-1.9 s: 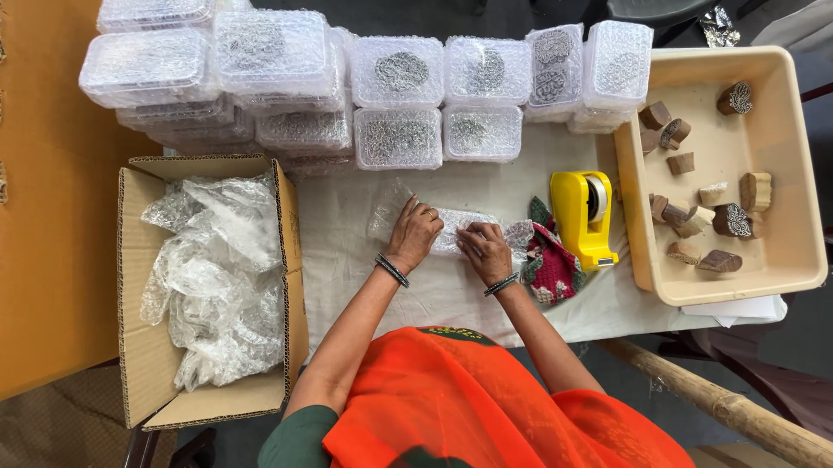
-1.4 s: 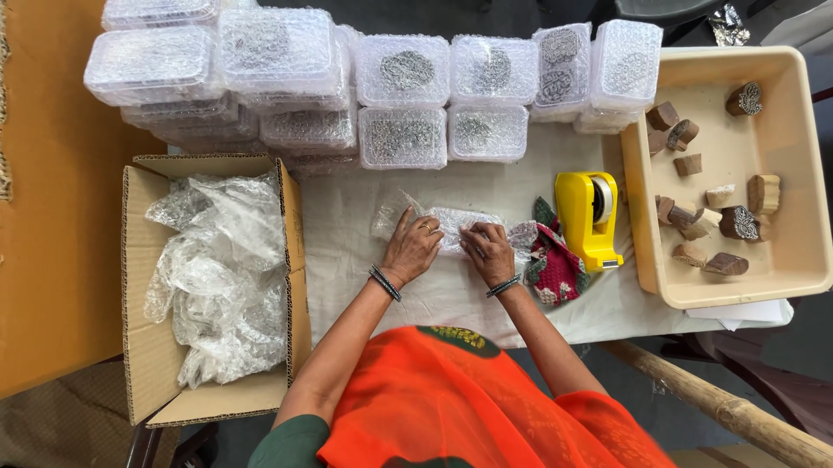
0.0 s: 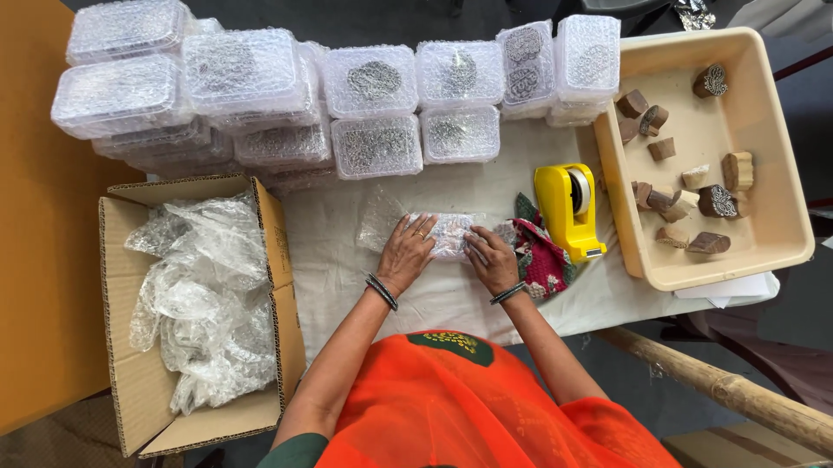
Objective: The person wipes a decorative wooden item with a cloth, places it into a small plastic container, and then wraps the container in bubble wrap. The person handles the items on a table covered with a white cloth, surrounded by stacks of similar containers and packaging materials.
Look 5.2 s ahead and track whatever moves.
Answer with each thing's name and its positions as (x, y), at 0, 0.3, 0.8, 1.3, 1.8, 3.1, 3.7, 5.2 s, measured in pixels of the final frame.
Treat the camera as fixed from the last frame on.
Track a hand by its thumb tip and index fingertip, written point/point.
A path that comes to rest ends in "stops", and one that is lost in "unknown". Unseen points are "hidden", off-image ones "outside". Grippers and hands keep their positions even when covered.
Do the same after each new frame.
left hand: (433, 255)/(432, 238) (435, 254)/(439, 230) (431, 230)/(431, 227) (432, 246)/(432, 228) (422, 231)/(429, 224) (425, 237)/(429, 235) stops
right hand: (467, 250)/(467, 235) (469, 247)/(473, 233) (470, 241)/(473, 221) (456, 237)/(460, 234) (453, 237)/(459, 230) (463, 236)/(476, 214) (584, 231)/(582, 237) (541, 248)/(542, 261)

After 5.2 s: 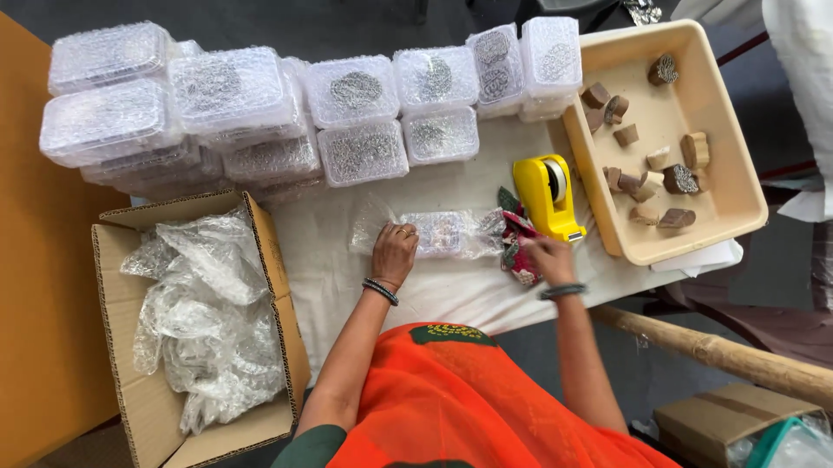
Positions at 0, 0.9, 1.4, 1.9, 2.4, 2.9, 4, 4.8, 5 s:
left hand: (416, 241)/(417, 239) (410, 244)/(414, 242) (410, 242)/(414, 241) (410, 239)/(412, 238) (429, 231)/(431, 222) (396, 245)/(394, 231) (407, 241)/(404, 237) (466, 257)/(471, 230) (464, 261)/(472, 229)
right hand: (525, 242)/(527, 255) (431, 230)/(444, 238) (433, 236)/(447, 247) (459, 263)/(474, 270) (469, 255)/(461, 233) (489, 255)/(488, 242) (423, 244)/(420, 236) (501, 261)/(502, 247) (486, 268)/(489, 252)

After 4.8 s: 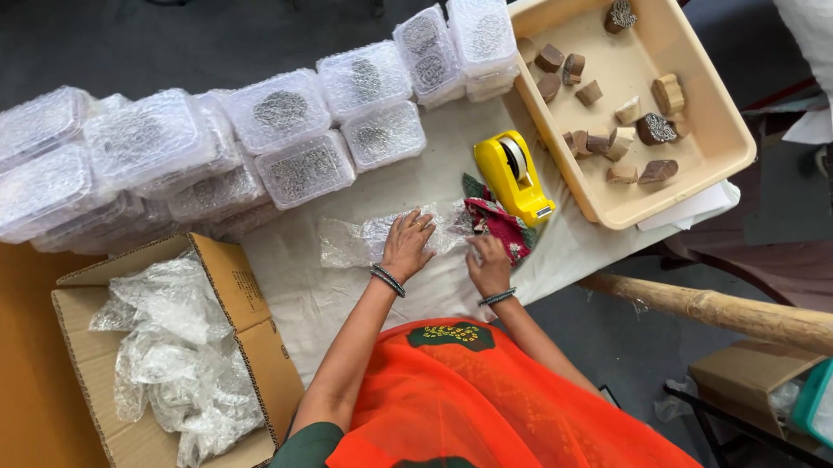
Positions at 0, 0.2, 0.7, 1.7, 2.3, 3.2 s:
bubble wrap sheet: (393, 237) (394, 236) (386, 236) (382, 235) (383, 235) (370, 236)
left hand: (434, 253)/(434, 225) (433, 258)/(435, 224) (434, 249)/(432, 231) (433, 249)/(430, 233) (433, 248)/(431, 232) (416, 252)/(410, 228)
right hand: (467, 252)/(465, 238) (454, 262)/(453, 244) (439, 237)/(445, 229) (453, 230)/(445, 221) (453, 235)/(458, 222) (435, 221)/(441, 216)

